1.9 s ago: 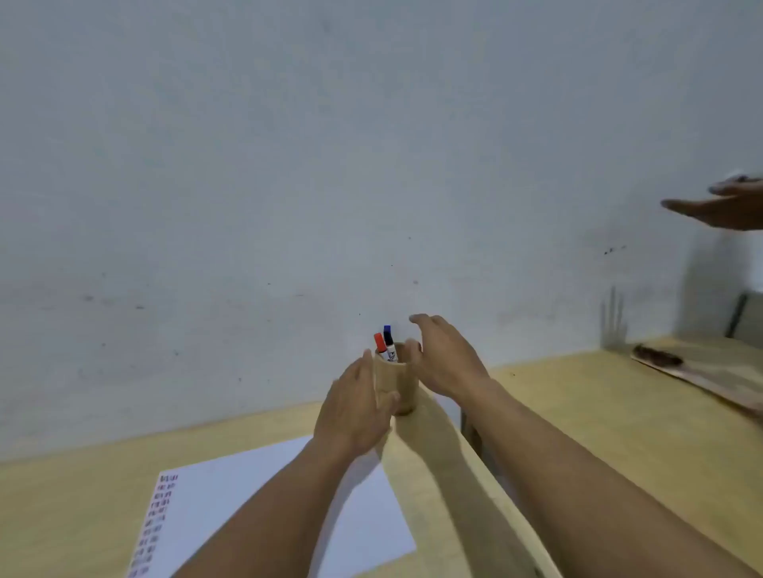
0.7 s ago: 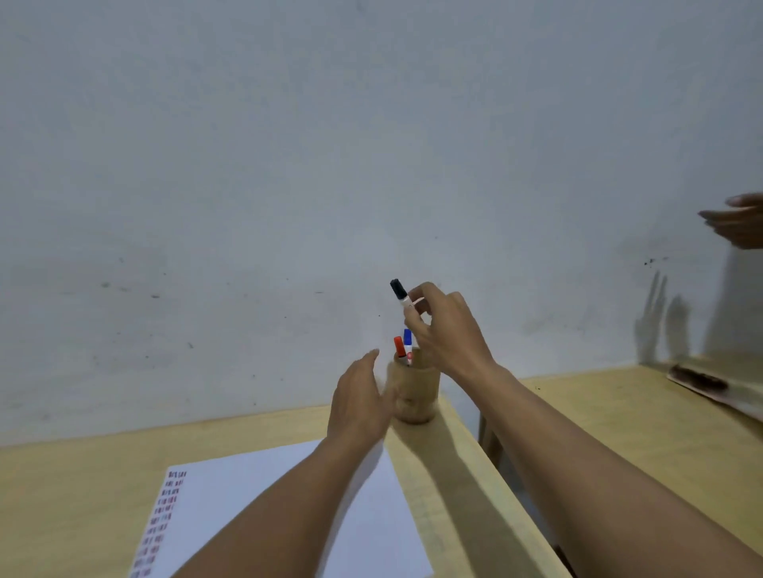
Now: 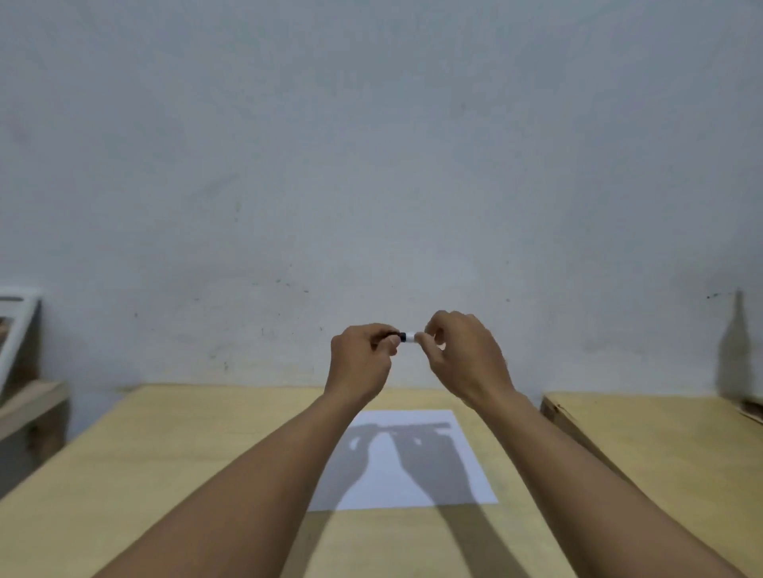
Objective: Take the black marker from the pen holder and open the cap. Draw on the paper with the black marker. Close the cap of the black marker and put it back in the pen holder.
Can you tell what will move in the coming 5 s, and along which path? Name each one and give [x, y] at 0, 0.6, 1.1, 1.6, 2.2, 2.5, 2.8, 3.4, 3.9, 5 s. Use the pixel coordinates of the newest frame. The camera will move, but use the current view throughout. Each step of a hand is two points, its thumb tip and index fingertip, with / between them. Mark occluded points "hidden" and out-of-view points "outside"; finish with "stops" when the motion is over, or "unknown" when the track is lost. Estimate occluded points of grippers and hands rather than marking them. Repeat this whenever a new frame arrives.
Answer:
black marker: [423, 338] [401, 370] [343, 411] [333, 430] [332, 431] [343, 424] [350, 415] [385, 384] [395, 382] [464, 353]
black marker cap: [398, 337] [335, 368] [308, 403] [284, 433] [284, 433] [284, 433] [285, 428] [328, 391] [351, 382] [458, 334]
left hand: [392, 336]/[405, 338] [328, 368]/[335, 378] [275, 432]/[284, 436] [272, 443]/[267, 419] [273, 446]/[267, 424] [269, 432]/[263, 416] [286, 432]/[295, 433] [320, 387]/[325, 385] [345, 375]/[351, 375] [427, 334]/[430, 339]
right hand: [422, 328]/[426, 340] [373, 366]/[366, 374] [317, 427]/[317, 435] [308, 450]/[321, 468] [308, 454]/[318, 470] [318, 438]/[319, 458] [320, 422]/[320, 429] [356, 380]/[355, 389] [367, 376]/[365, 381] [461, 360]/[466, 377]

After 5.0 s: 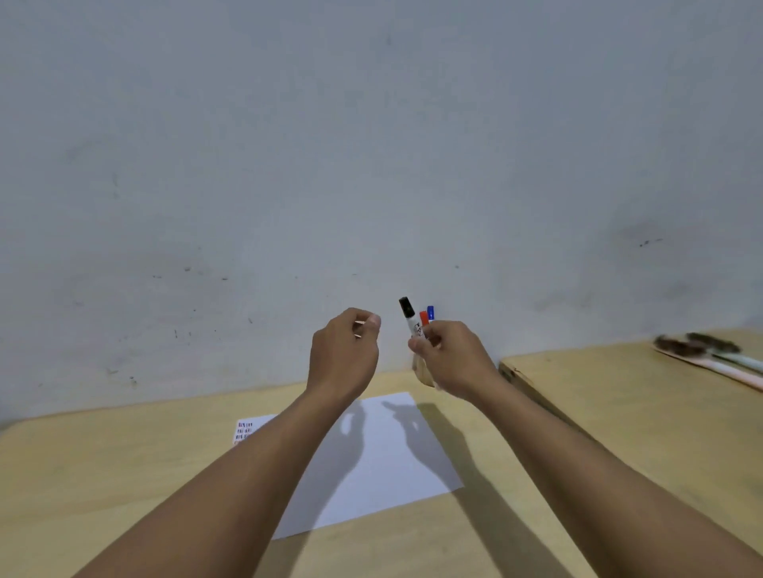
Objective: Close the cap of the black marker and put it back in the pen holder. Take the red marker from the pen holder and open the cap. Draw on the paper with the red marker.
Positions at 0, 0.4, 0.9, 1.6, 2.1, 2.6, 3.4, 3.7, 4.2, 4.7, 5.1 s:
black marker: [416, 329] [455, 298] [441, 327] hidden hidden hidden [428, 328] stops
black marker cap: [407, 307] [464, 271] [439, 314] hidden hidden hidden [424, 318] stops
red marker: [426, 325] [426, 325] [426, 325] [432, 317] [406, 296] [362, 309] [344, 336] [313, 368] [280, 427] [270, 439] [267, 440]
red marker cap: [424, 317] [424, 317] [424, 317] [428, 302] [384, 285] [335, 306] [267, 346] [220, 410] [214, 446] stops
left hand: [371, 312]/[376, 318] [437, 357]/[404, 331] [444, 361]/[430, 346] [423, 369]/[422, 346] [375, 294]/[371, 286] [320, 300]/[327, 302] [250, 336]/[264, 347] [209, 394]/[220, 415] [214, 439]/[216, 402] [198, 475]/[194, 442] [199, 477]/[195, 443]
right hand: [412, 337]/[420, 354] [457, 290]/[458, 286] [439, 324]/[445, 315] [431, 310]/[435, 317] [397, 288]/[395, 288] [352, 303]/[371, 336] [306, 344]/[300, 349] [276, 382]/[273, 388] [248, 453]/[259, 464] [242, 464]/[256, 484] [242, 467]/[256, 479]

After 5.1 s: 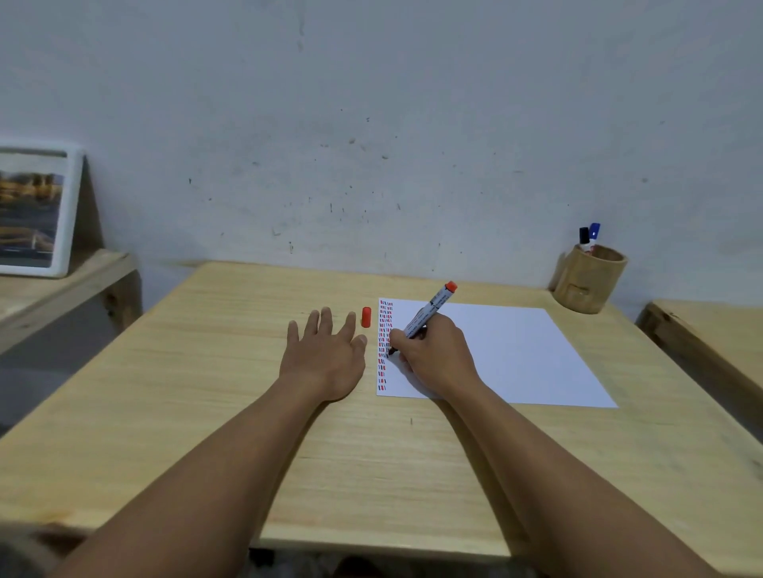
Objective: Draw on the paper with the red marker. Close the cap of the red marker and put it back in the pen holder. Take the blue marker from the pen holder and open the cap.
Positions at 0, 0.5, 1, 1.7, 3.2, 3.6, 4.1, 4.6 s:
red marker: [423, 317] [435, 311] [461, 285] [532, 254] [646, 201] [607, 235] [587, 249] [587, 249]
red marker cap: [366, 317] [366, 317] [373, 294] [472, 256] [669, 169] [613, 216] [586, 236] [586, 236]
blue marker: [593, 242] [593, 242] [593, 242] [593, 242] [593, 242] [593, 242] [598, 243] [618, 227]
blue marker cap: [594, 231] [594, 231] [594, 231] [594, 231] [594, 231] [594, 231] [598, 230] [627, 201]
left hand: [358, 335]/[349, 307] [360, 318]/[352, 283] [380, 291]/[381, 290] [469, 245]/[472, 250] [598, 274]/[553, 239] [628, 287]/[582, 264] [613, 287]/[579, 264] [609, 286]/[572, 260]
right hand: [398, 335]/[413, 347] [408, 323]/[412, 339] [439, 291]/[426, 302] [502, 247]/[497, 254] [649, 190]/[649, 191] [602, 235]/[606, 250] [597, 240]/[600, 252] [622, 211]/[623, 217]

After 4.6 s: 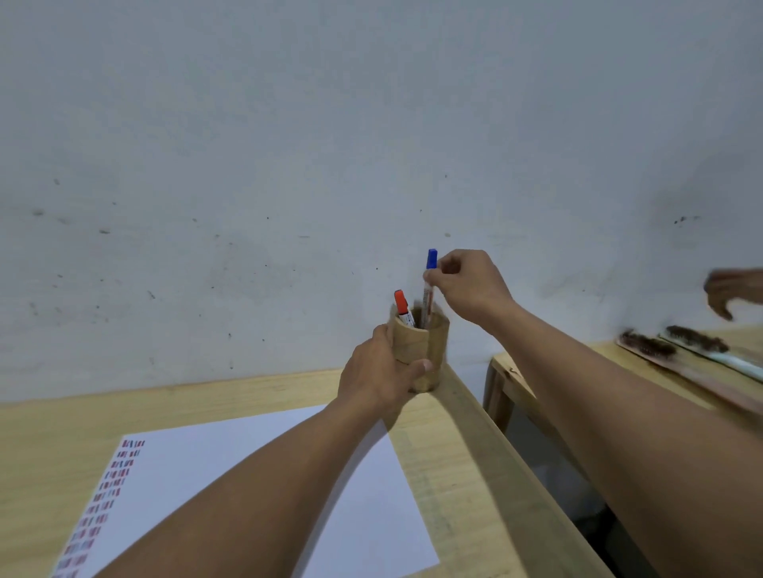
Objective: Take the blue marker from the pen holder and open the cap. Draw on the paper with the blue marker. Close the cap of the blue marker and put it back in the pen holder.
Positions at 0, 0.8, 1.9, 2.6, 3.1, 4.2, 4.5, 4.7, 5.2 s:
blue marker: [428, 290] [321, 291] [173, 406] [155, 484] [155, 485] [182, 458] [185, 441] [222, 419] [263, 411]
blue marker cap: [432, 259] [276, 278] [16, 444] [35, 503] [43, 506] [2, 496] [63, 461] [89, 441] [152, 423]
left hand: [430, 360]/[394, 330] [267, 269]/[282, 275] [16, 461]/[18, 453] [13, 523]/[23, 505] [5, 538]/[17, 488] [10, 502]/[34, 488] [54, 447]/[60, 451] [71, 429]/[79, 434] [128, 410]/[146, 415]
right hand: [428, 271]/[432, 276] [294, 290]/[310, 295] [95, 444]/[91, 458] [87, 531]/[105, 559] [83, 533]/[109, 565] [137, 474]/[119, 498] [130, 449]/[116, 470] [163, 419]/[155, 435] [195, 402]/[195, 427]

